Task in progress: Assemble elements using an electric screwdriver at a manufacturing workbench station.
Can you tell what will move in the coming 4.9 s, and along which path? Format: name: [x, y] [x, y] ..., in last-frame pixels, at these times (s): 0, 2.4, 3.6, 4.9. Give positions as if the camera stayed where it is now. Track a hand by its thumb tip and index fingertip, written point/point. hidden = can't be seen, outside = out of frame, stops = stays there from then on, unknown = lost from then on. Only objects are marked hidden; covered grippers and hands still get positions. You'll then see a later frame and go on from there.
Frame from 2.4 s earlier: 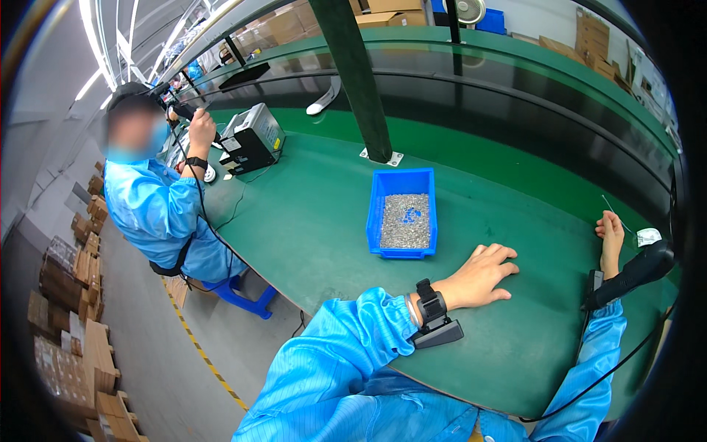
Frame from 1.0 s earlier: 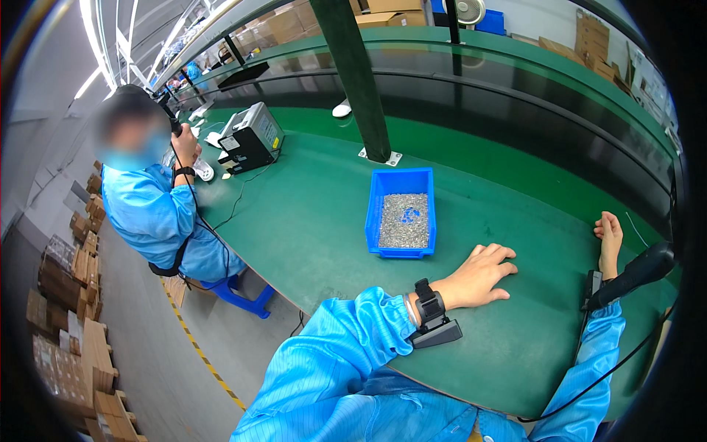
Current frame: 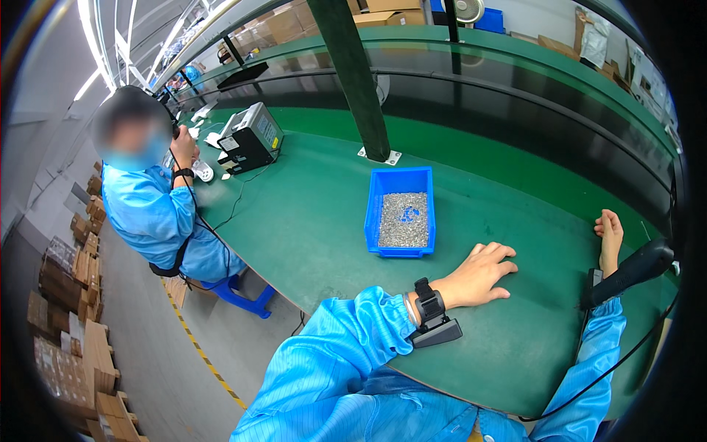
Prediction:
white curved plastic housing with wire: [382, 88] [382, 88] [382, 88] [514, 127]
right hand: [604, 213]/[601, 211] [604, 211]/[601, 210] [563, 363]/[568, 340] [513, 157]/[519, 141]

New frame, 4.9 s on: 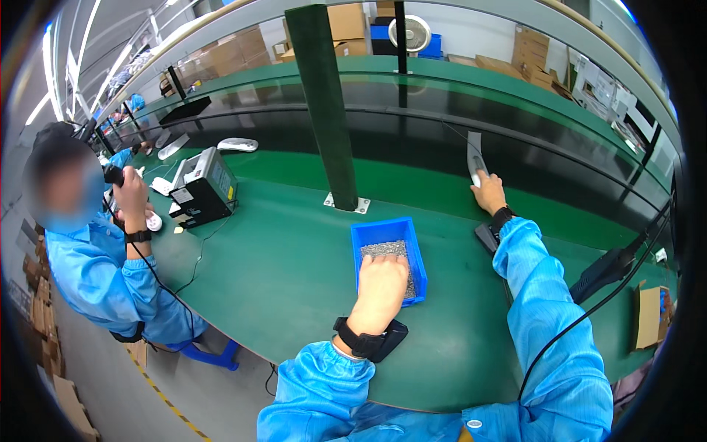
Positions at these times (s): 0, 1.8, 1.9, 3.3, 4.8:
black electric screwdriver: [605, 271] [609, 278] [616, 287] [618, 297] [618, 319]
white curved plastic housing with wire: [476, 160] [526, 344] [530, 346] [536, 346] [552, 334]
left hand: [395, 271]/[395, 272] [512, 360]/[516, 357] [518, 359]/[523, 357] [515, 344]/[515, 337] [524, 360]/[525, 353]
right hand: [472, 187]/[477, 171] [604, 297]/[595, 276] [617, 299]/[598, 282] [622, 312]/[597, 274] [630, 338]/[607, 284]

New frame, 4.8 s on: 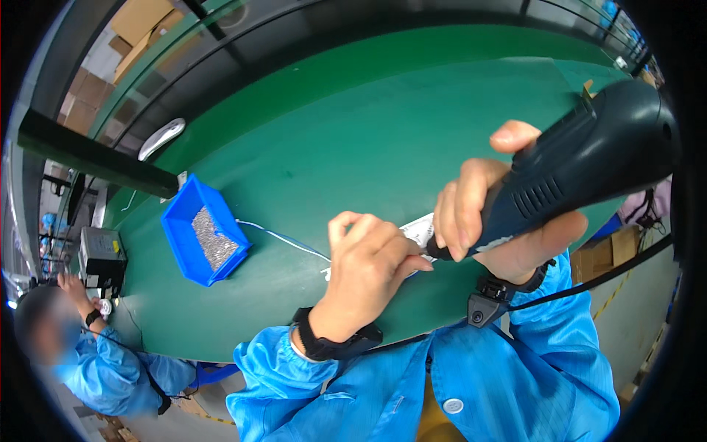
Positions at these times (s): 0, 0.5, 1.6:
black electric screwdriver: [558, 171] [549, 205] [543, 190]
white curved plastic housing with wire: [407, 238] [386, 261] [379, 269]
left hand: [419, 262]/[410, 255] [405, 272]/[393, 239] [246, 245]/[252, 233]
right hand: [599, 230]/[480, 114] [568, 272]/[466, 154] [539, 257]/[459, 150]

